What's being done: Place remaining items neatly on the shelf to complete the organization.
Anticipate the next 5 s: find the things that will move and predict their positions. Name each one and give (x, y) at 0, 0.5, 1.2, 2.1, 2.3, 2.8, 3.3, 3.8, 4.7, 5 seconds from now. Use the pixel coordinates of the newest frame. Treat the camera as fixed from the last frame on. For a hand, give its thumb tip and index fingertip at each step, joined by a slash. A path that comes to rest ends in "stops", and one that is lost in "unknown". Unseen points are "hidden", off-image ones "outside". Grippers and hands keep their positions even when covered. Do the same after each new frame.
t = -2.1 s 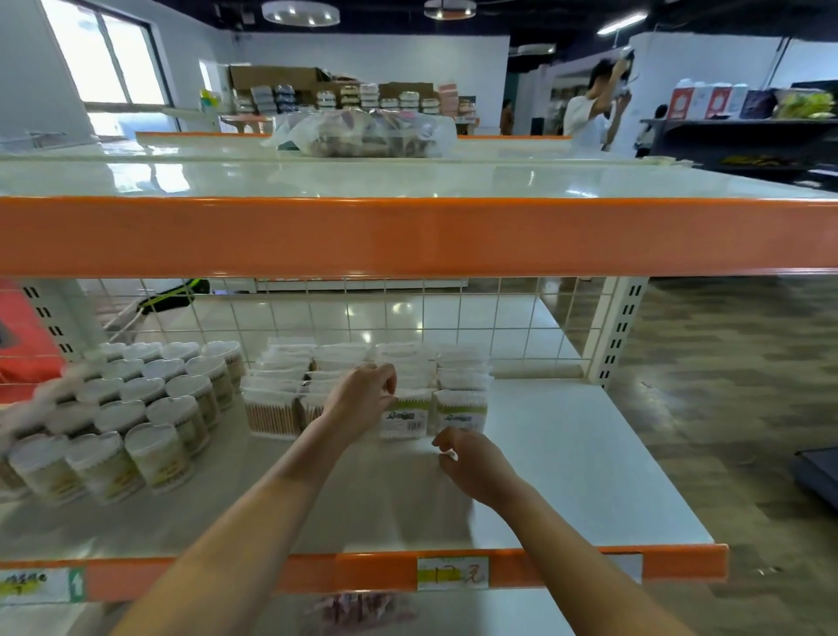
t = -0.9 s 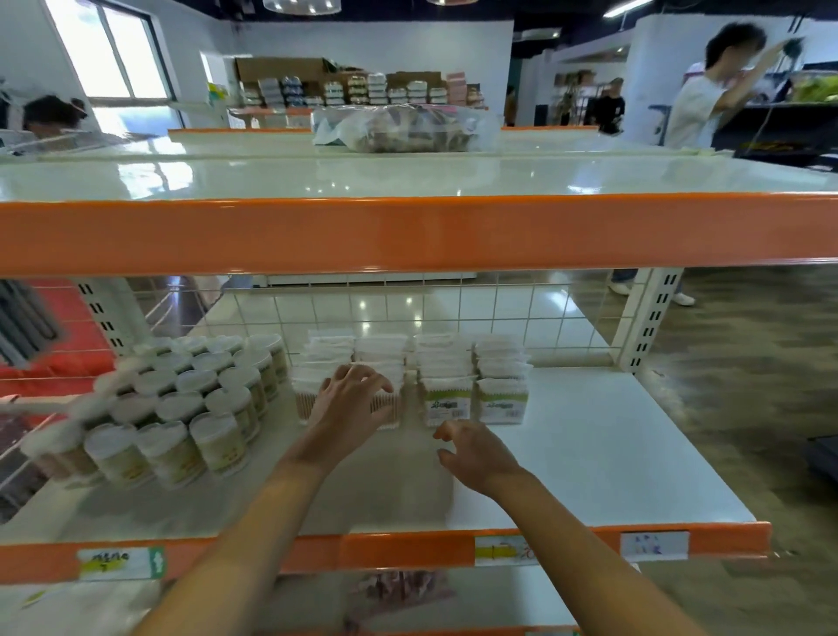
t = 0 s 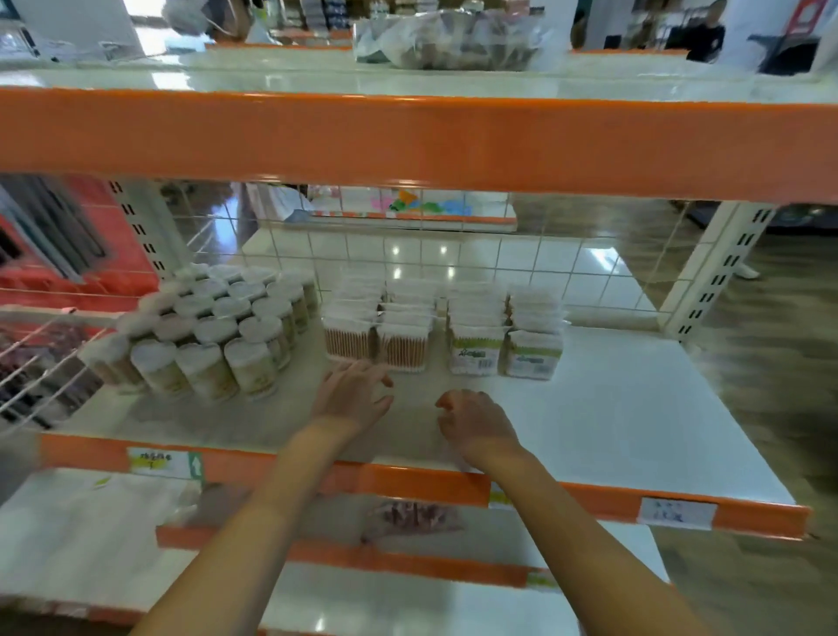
cotton swab packet with green label: (403, 346) (403, 346) (403, 346) (404, 344) (406, 350) (414, 336) (405, 366) (403, 347) (391, 341) (391, 341)
left hand: (394, 388)/(391, 374) (383, 346)/(380, 340) (391, 332)/(394, 313) (411, 337)/(400, 332) (414, 345)/(401, 342) (411, 340)/(409, 328) (402, 363)/(400, 346) (401, 338)/(399, 318) (388, 326)/(382, 288) (341, 329)/(334, 296)
right hand: (444, 410)/(437, 396) (433, 396)/(430, 383) (432, 392)/(434, 379) (396, 383)/(434, 343) (409, 379)/(432, 341) (423, 372)/(419, 346) (415, 391)/(406, 378) (431, 381)/(443, 362) (427, 375)/(441, 352) (424, 383)/(437, 363)

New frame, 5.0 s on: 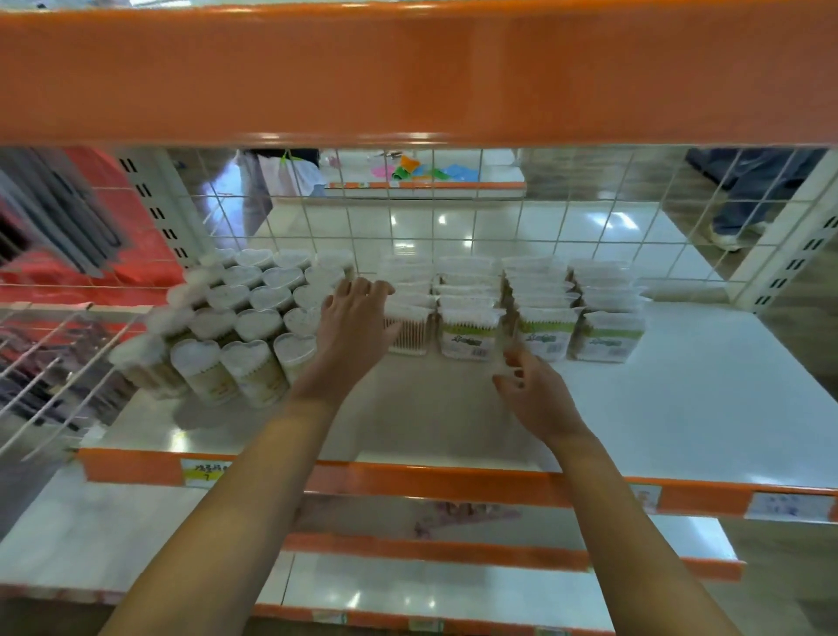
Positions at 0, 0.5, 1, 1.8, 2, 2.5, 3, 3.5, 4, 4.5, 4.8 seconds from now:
cotton swab packet with green label: (410, 329) (410, 329) (389, 332) (415, 352) (423, 359) (432, 393) (413, 362) (406, 363) (408, 330) stops
left hand: (399, 319)/(387, 282) (387, 321)/(382, 290) (382, 320)/(382, 301) (408, 340)/(401, 343) (413, 340)/(417, 340) (429, 338)/(443, 316) (408, 333)/(401, 326) (403, 344)/(402, 323) (396, 317)/(397, 302) (399, 324)/(395, 292) (399, 327)/(386, 287)
right hand: (494, 375)/(503, 352) (445, 386)/(445, 361) (442, 389)/(444, 365) (441, 363)/(433, 348) (449, 369)/(433, 358) (442, 400)/(403, 390) (440, 401)/(424, 383) (436, 397)/(433, 385) (441, 392)/(437, 379) (441, 392)/(435, 379) (447, 396)/(439, 379)

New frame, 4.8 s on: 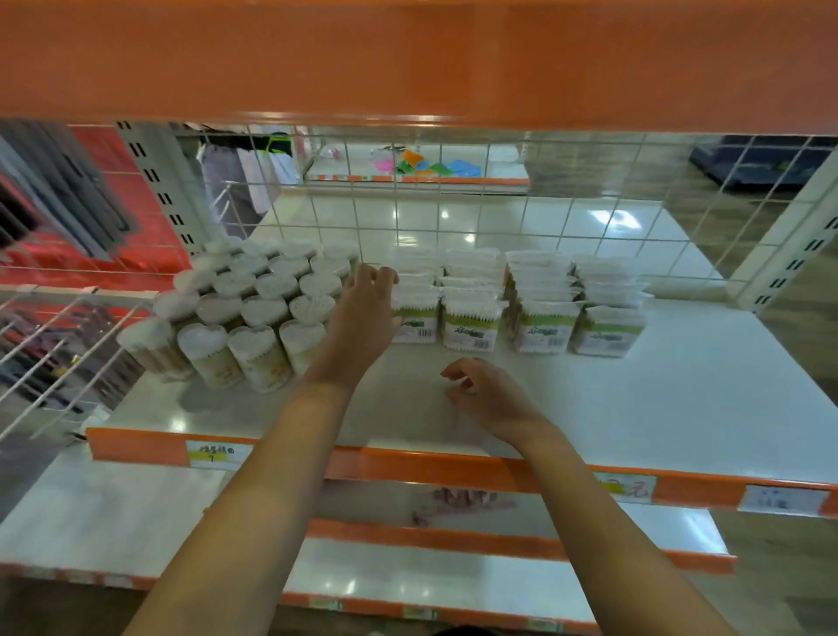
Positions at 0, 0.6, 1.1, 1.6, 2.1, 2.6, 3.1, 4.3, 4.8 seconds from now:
heart-shaped cotton swab tub: (302, 346) (302, 346) (302, 346) (301, 347) (285, 354) (241, 378) (219, 386) (260, 356) (252, 353)
left hand: (402, 317)/(391, 276) (358, 410)/(343, 387) (297, 426)/(286, 403) (274, 420)/(277, 401) (283, 416)/(277, 377) (279, 401)/(266, 369) (278, 377)/(294, 331) (249, 353)/(260, 314) (266, 349)/(251, 311)
right hand: (448, 385)/(441, 369) (416, 408)/(406, 392) (351, 400)/(352, 372) (297, 367)/(331, 343) (289, 373)/(319, 358) (286, 393)/(296, 373) (309, 403)/(332, 368) (304, 373)/(335, 357) (308, 367)/(339, 348)

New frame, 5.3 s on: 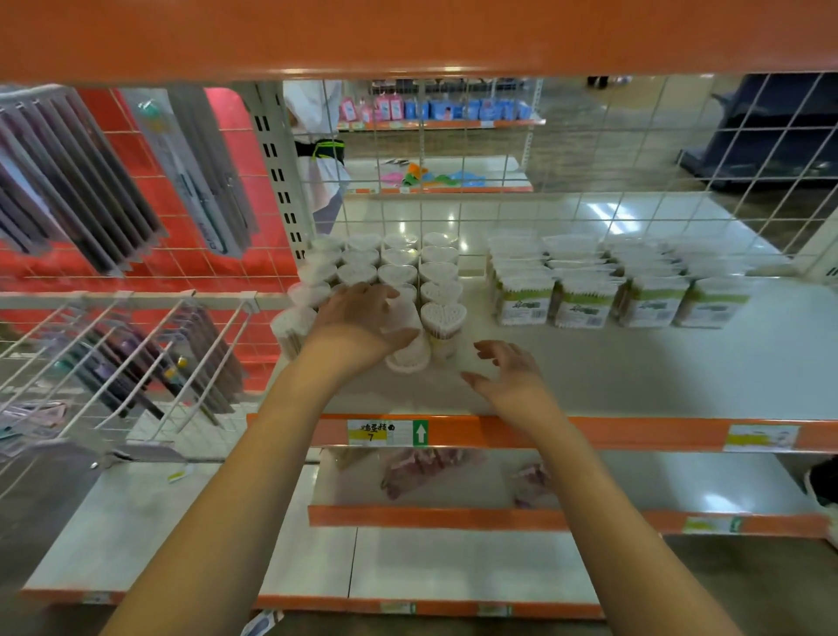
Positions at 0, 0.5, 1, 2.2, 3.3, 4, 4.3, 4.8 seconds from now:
heart-shaped cotton swab tub: (405, 337) (439, 344) (447, 375) (392, 339) (374, 330) stops
heart-shaped cotton swab tub: (352, 334) (352, 334) (352, 334) hidden (359, 336) (350, 334) (360, 336) (371, 342)
left hand: (417, 324)/(396, 288) (429, 331)/(407, 312) (439, 364)/(431, 327) (409, 335)/(393, 303) (369, 331)/(348, 297) (346, 313)/(332, 296) (346, 302)/(338, 294) (372, 379)/(361, 344)
right hand: (460, 367)/(472, 342) (454, 364)/(451, 346) (446, 368)/(452, 332) (403, 359)/(424, 366) (391, 390)/(393, 377) (364, 380)/(375, 359) (365, 368)/(368, 357) (394, 333)/(397, 305)

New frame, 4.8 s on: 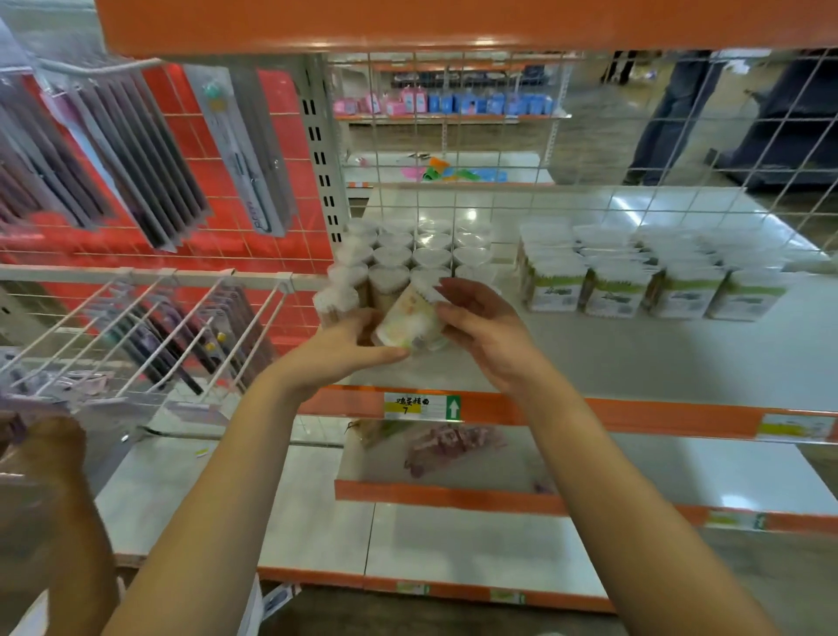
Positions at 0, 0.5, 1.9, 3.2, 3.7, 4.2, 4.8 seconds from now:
heart-shaped cotton swab tub: (412, 317) (399, 349) (379, 310) stops
heart-shaped cotton swab tub: (337, 307) (337, 307) (337, 307) (330, 308) (360, 308) (414, 341) (434, 336)
left hand: (415, 351)/(402, 319) (409, 384)/(397, 341) (374, 348)/(366, 344) (366, 341)/(351, 319) (391, 348)/(387, 329) (392, 340)/(442, 344) (430, 353)/(462, 356)
right hand: (436, 309)/(440, 282) (394, 347)/(411, 311) (392, 310)/(390, 290) (369, 370)/(375, 345) (384, 304)/(396, 278) (423, 304)/(429, 294) (463, 301)/(458, 295)

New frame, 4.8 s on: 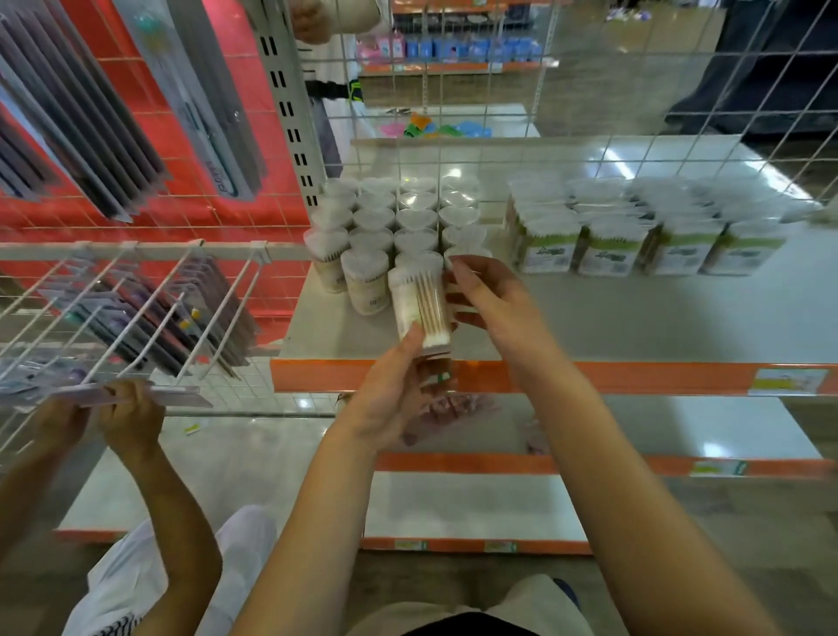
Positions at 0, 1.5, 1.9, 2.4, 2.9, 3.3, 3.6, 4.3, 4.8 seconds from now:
heart-shaped cotton swab tub: (469, 257) (469, 257) (469, 257) (469, 257) (469, 257) (473, 259) (472, 257) (467, 271) (463, 280)
heart-shaped cotton swab tub: (419, 262) (419, 262) (419, 262) (419, 262) (419, 262) (409, 275) (412, 277) (418, 282) (418, 282)
heart-shaped cotton swab tub: (422, 307) (331, 310) (313, 300) (323, 280) stops
left hand: (418, 324)/(452, 325) (347, 334)/(318, 318) (328, 320)/(303, 311) (334, 299)/(313, 289) (344, 287)/(314, 243) (370, 293)/(363, 260) (374, 285)/(363, 254) (541, 258)/(542, 236) (612, 264)/(595, 230)
right hand: (451, 266)/(445, 260) (389, 331)/(397, 297) (376, 351)/(377, 326) (375, 343)/(374, 327) (408, 288)/(412, 275) (411, 288)/(418, 260) (410, 293)/(425, 249) (521, 284)/(556, 243) (614, 259)/(625, 227)

